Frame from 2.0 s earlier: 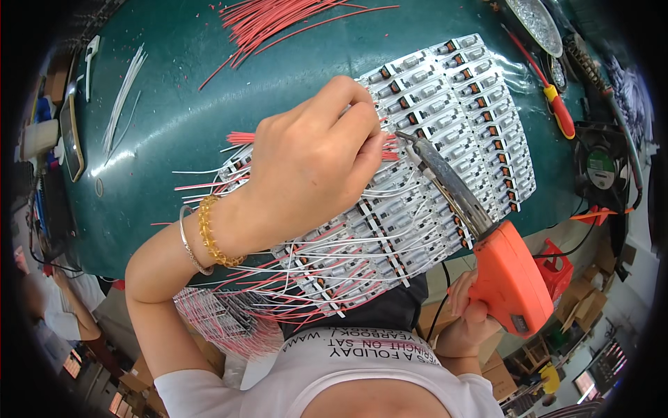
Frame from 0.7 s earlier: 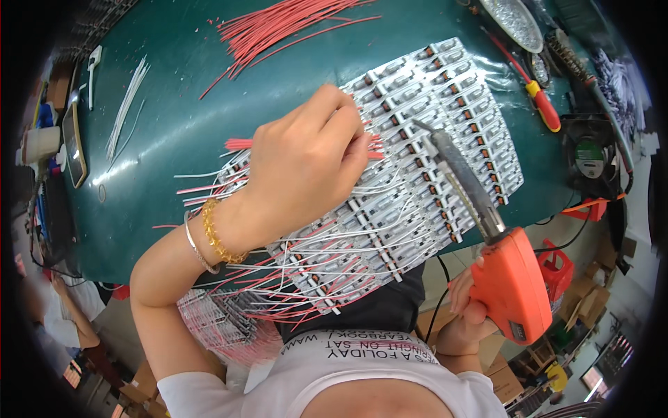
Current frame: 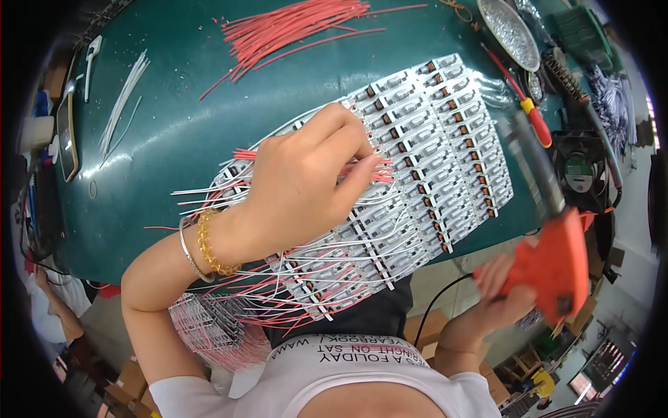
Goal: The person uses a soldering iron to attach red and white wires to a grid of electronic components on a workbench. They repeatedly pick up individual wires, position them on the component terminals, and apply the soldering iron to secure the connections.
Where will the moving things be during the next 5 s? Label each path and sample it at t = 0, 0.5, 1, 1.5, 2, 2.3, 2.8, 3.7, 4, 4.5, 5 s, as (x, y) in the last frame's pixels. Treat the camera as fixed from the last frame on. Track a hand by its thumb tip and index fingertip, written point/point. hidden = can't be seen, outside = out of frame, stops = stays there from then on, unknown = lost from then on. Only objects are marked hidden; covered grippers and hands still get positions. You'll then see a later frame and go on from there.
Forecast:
orange soldering gun: (558, 235) (487, 268) (494, 273) (490, 284) (484, 279) (490, 281) (488, 281) (479, 286) (488, 291) (489, 285) (492, 290)
bunch of red wires: (249, 156) (255, 160) (256, 161) (255, 171) (259, 171) (260, 171) (260, 170) (266, 187) (267, 188) (265, 183) (370, 172)
left hand: (364, 158)/(357, 157) (362, 164)/(360, 163) (364, 163)/(360, 163) (367, 175)/(364, 173) (369, 173)/(368, 171) (370, 172)/(367, 172) (373, 172)/(369, 172) (375, 184)/(374, 185) (376, 184)/(374, 185) (371, 195)/(379, 184) (354, 177)/(359, 167)
right hand: (537, 281)/(527, 233) (458, 310)/(446, 305) (461, 330)/(465, 264) (448, 334)/(448, 323) (456, 329)/(453, 308) (458, 340)/(457, 281) (454, 338)/(455, 290) (452, 334)/(443, 313) (448, 342)/(445, 320) (465, 325)/(464, 283) (466, 337)/(465, 281)

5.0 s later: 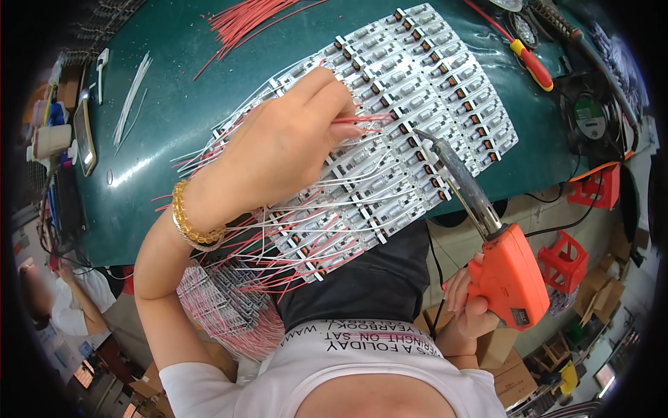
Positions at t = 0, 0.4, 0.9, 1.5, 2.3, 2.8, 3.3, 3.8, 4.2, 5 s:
orange soldering gun: (506, 251) (515, 258) (510, 268) (501, 266) (504, 266) (513, 278) (497, 278) (507, 281) (503, 288) (501, 286)
bunch of red wires: (347, 120) (299, 130) (255, 138) (259, 143) (258, 140) (381, 164) (389, 159) (393, 160) (396, 172) (399, 172)
left hand: (335, 130)/(336, 117) (169, 83)/(176, 76) (357, 149)/(349, 153) (358, 156)/(351, 156) (363, 154)/(356, 153) (368, 169)/(362, 176) (371, 169)/(365, 180) (372, 167)/(367, 173) (376, 180)/(371, 189) (382, 182)/(372, 186)
right hand: (478, 307)/(476, 244) (488, 315)/(479, 248) (475, 335)/(473, 262) (462, 323)/(466, 287) (464, 327)/(475, 259) (465, 344)/(470, 275) (458, 317)/(452, 317) (469, 348)/(474, 275) (463, 334)/(460, 319) (462, 340)/(472, 288)

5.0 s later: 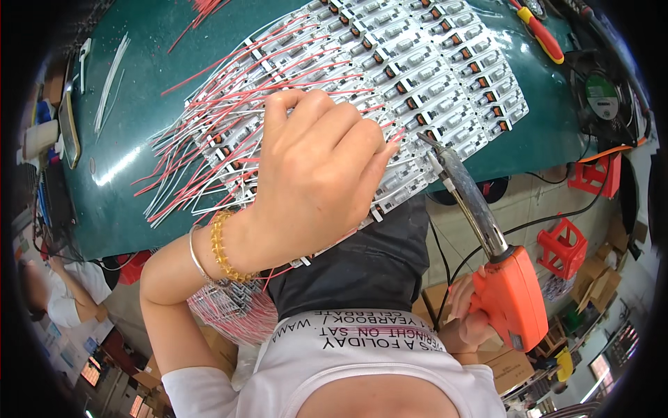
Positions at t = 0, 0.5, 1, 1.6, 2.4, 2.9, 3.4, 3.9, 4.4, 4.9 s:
orange soldering gun: (508, 270) (503, 273) (506, 280) (524, 247) (519, 242) (522, 244) (524, 246) (527, 276) (502, 283) (502, 288)
bunch of red wires: (396, 139) (401, 158) hidden hidden hidden hidden hidden hidden hidden hidden
small bunch of red wires: hidden hidden hidden hidden outside outside outside (379, 176) (268, 173) (270, 175)
left hand: (377, 151)/(365, 154) (381, 166)/(381, 163) (381, 166)/(380, 166) outside outside outside (251, 3)/(241, 4) (366, 151)/(366, 145) (393, 172)/(392, 175) (394, 171)/(393, 175)
right hand: (467, 329)/(477, 271) (475, 329)/(464, 301) (469, 325)/(469, 303) (493, 305)/(496, 242) (489, 295)/(486, 239) unknown

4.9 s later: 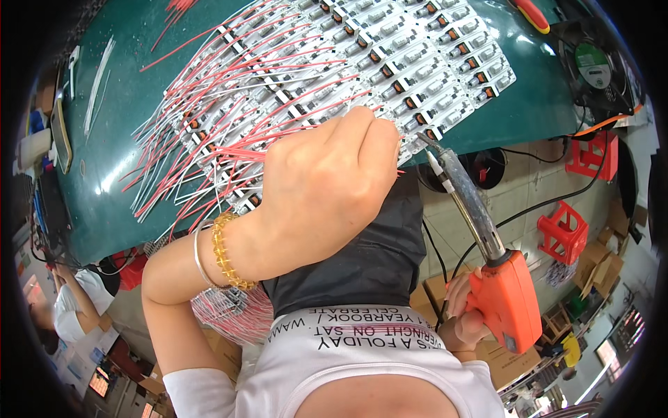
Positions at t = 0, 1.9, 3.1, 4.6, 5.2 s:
orange soldering gun: (504, 272) (502, 276) (539, 64) (529, 83) (526, 78)
small bunch of red wires: (250, 156) hidden (231, 15) (226, 20) (225, 20)
right hand: (460, 309)/(458, 301) (469, 315)/(453, 309) (539, 137)/(526, 97) (522, 153)/(515, 121) (520, 151)/(509, 121)

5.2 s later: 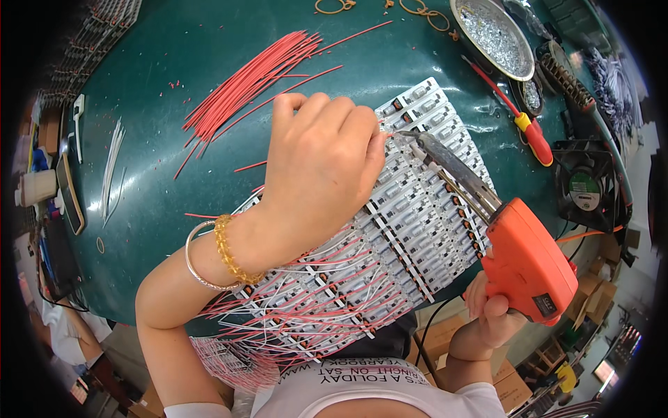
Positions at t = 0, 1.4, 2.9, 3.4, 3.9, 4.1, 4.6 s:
orange soldering gun: (516, 227) (508, 223) (589, 137) (512, 233) (504, 234) (517, 241) (527, 257)
left hand: (376, 135)/(366, 144) (362, 146)/(373, 149) (358, 153)/(375, 152) (353, 155)/(377, 149) (353, 155)/(378, 147) (353, 154)/(378, 146) (384, 157)/(385, 156)
right hand: (490, 305)/(494, 253) (491, 301)/(490, 251) (573, 182)/(562, 167) (492, 312)/(494, 250) (467, 288)/(477, 263) (486, 303)/(496, 261) (507, 325)/(499, 260)

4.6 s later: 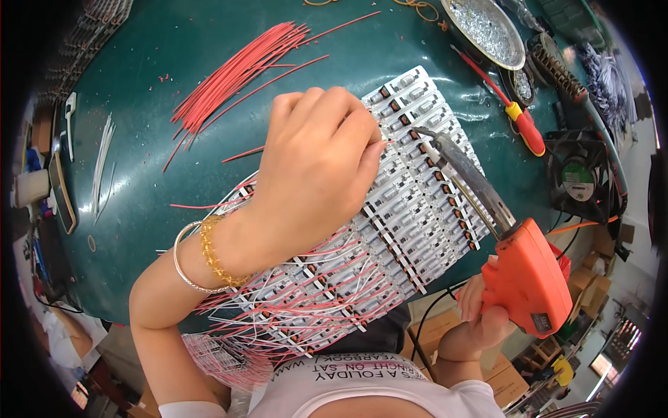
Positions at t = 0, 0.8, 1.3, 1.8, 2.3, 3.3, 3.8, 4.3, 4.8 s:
orange soldering gun: (520, 246) (514, 244) (526, 253) (516, 264) (501, 251) (517, 262) (525, 263) (506, 264) (495, 264)
single red wire: (261, 87) (261, 87) (261, 87) (331, 99) (377, 158) hidden hidden hidden hidden
single red wire: (339, 26) (339, 26) (339, 26) (339, 26) (339, 26) (377, 24) (392, 25) (390, 173) (405, 165)
left hand: (370, 145)/(371, 144) (369, 143)/(371, 143) (283, 82)/(280, 77) (311, 108)/(314, 100) (372, 161)/(359, 167) (341, 5)/outside (370, 31)/(370, 19) (386, 168)/(383, 168) (387, 167)/(386, 167)
right hand: (502, 315)/(491, 250) (481, 311)/(496, 253) (503, 316)/(497, 253) (494, 326)/(487, 264) (480, 322)/(483, 259) (495, 317)/(488, 258) (500, 320)/(490, 261) (489, 325)/(482, 267) (473, 324)/(477, 269)

